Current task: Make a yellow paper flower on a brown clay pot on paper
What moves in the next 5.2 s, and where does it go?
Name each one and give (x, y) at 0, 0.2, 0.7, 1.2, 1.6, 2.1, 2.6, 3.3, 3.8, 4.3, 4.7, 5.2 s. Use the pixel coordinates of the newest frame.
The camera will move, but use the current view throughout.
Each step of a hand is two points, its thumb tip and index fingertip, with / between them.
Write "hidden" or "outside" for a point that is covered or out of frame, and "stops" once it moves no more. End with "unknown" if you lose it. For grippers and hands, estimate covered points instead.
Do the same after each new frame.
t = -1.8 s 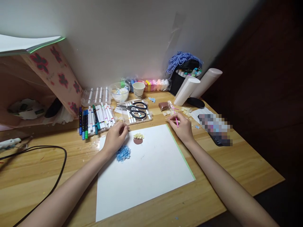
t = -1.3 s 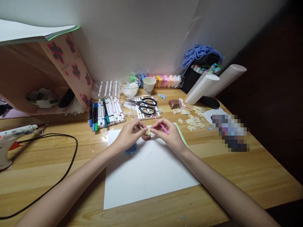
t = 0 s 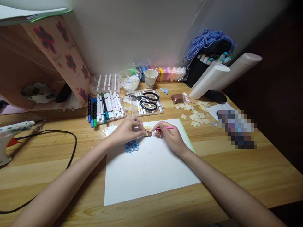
pink craft needle tool: (164, 129) (167, 128) (163, 131) (162, 131) (161, 132) (151, 121) (154, 124) (172, 123) (168, 124) (168, 125) (167, 126) (170, 124)
left hand: (147, 132)/(144, 134) (147, 130)/(145, 132) (146, 129)/(144, 129) (139, 122)/(140, 125) (139, 122)/(140, 125) (140, 122)/(138, 126) (139, 122)/(139, 126) (145, 127)/(151, 125) stops
right hand: (160, 123)/(153, 131) (165, 122)/(156, 130) (160, 126)/(153, 134) (159, 126)/(153, 134) (155, 127)/(153, 135) (142, 120)/(149, 129) (152, 126)/(149, 128) (165, 124)/(163, 126) (162, 126)/(159, 128) (162, 126)/(158, 128) (162, 127)/(158, 128) (165, 125)/(161, 126)

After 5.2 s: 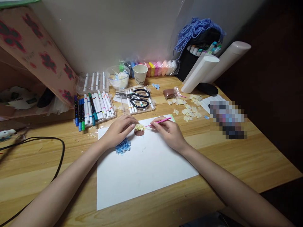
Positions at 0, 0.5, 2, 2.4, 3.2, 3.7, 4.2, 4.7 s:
pink craft needle tool: (160, 122) (185, 115) (158, 134) (151, 138) (149, 136) (143, 127) (146, 127) (142, 122)
small yellow paper square: (176, 112) (175, 111) (137, 129) stops
left hand: (135, 125)/(140, 125) (135, 124)/(139, 124) (133, 132)/(132, 133) (132, 131)/(131, 132) (131, 127)/(130, 130) (129, 126)/(127, 130) stops
right hand: (155, 123)/(152, 125) (179, 113)/(177, 112) (153, 128)/(150, 132) (144, 135)/(143, 139) (141, 133)/(141, 138) (133, 124)/(142, 132) (139, 129)/(140, 131) (136, 126)/(141, 129)

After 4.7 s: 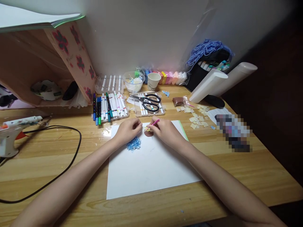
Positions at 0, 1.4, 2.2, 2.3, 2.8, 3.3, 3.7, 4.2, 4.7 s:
pink craft needle tool: (154, 123) (204, 117) (179, 129) (178, 128) (182, 124) (179, 128) (172, 129) (165, 127) (177, 131)
small yellow paper square: hidden (185, 118) (166, 121) (162, 120) (161, 127) (161, 134) (158, 135) (155, 132) (156, 132)
left hand: (142, 125)/(140, 129) (143, 121)/(141, 126) (164, 120)/(161, 126) (159, 119)/(156, 125) (155, 127)/(153, 134) (158, 132)/(156, 136) (149, 123)/(149, 125) (141, 121)/(144, 123) (141, 121)/(144, 123)
right hand: (149, 126)/(153, 129) (188, 117)/(192, 118) (171, 132)/(173, 130) (174, 130)/(173, 131) (174, 129)/(177, 127) (167, 131)/(174, 131) (161, 133)/(165, 133) (156, 131)/(159, 130) (172, 126)/(166, 135)

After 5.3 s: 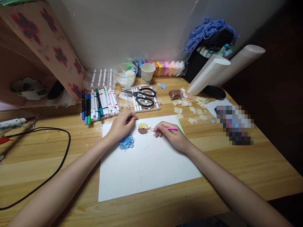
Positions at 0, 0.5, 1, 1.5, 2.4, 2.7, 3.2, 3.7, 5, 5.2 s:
pink craft needle tool: (166, 129) (161, 123) (163, 117) (159, 121) (158, 118) (180, 111) (189, 113) (189, 109) (161, 119) (161, 119)
black scissors: (141, 95) (141, 95) (141, 95) (141, 95) (141, 95) (141, 95) (141, 95) (141, 95) (141, 97) (173, 92)
small yellow paper square: (180, 116) (180, 116) (180, 116) (180, 116) (180, 116) (180, 116) (180, 116) (181, 105) (139, 79) (149, 76)
left hand: (133, 118)/(137, 120) (133, 119)/(137, 120) (133, 119)/(137, 120) (134, 119)/(137, 120) (133, 118)/(137, 120) (133, 118)/(136, 120) (134, 116)/(136, 119) (161, 113)/(160, 118) (139, 81)/(136, 85) (149, 76)/(145, 82)
right hand: (159, 126)/(154, 132) (154, 122)/(155, 128) (156, 116)/(156, 122) (153, 119)/(153, 126) (154, 115)/(152, 123) (176, 107)/(168, 107) (182, 114)/(182, 113) (185, 110)/(182, 110) (143, 98)/(145, 94) (166, 88)/(165, 99)

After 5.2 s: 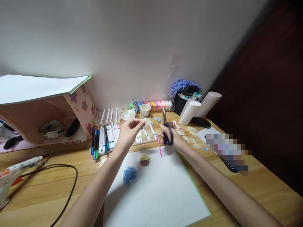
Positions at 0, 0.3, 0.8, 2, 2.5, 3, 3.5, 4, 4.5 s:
black scissors: (166, 128) (185, 146) (186, 151) (185, 151) (186, 151) (187, 149) (191, 148) (195, 146) (184, 150)
small yellow paper square: (147, 122) (177, 124) (181, 129) (181, 130) (182, 132) (179, 131) (178, 130) hidden hidden
left hand: (147, 121)/(145, 123) (175, 123)/(172, 126) (179, 128)/(177, 131) (181, 128)/(178, 132) (184, 132)/(180, 134) (177, 131)/(175, 134) (171, 128)/(176, 130) (170, 128)/(165, 125) (143, 154)/(139, 150)
right hand: (161, 125)/(161, 133) (197, 143)/(175, 151) (200, 154)/(177, 159) (192, 158)/(177, 161) (196, 156)/(178, 160) (199, 151)/(181, 158) (212, 146)/(188, 160) (200, 142)/(186, 154) (184, 147)/(185, 146)

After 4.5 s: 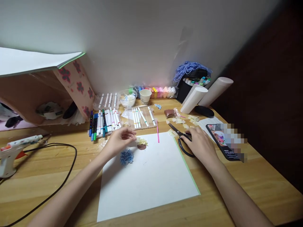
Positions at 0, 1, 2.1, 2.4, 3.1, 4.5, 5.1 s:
pink craft needle tool: (158, 132) (155, 140) (150, 143) (149, 146) (145, 142) (141, 137) (143, 131)
small yellow paper square: hidden (136, 149) (139, 143) stops
left hand: (138, 138)/(136, 135) (134, 147)/(136, 145) (136, 144)/(138, 141) (135, 144)/(138, 141) (134, 134)/(135, 137) (134, 135)/(134, 140) (137, 142)/(138, 140)
right hand: (181, 134)/(183, 133) (148, 142)/(144, 144) (145, 144)/(142, 145) (144, 147)/(140, 148) (141, 144)/(139, 146) (137, 142)/(138, 145) (139, 136)/(141, 140)

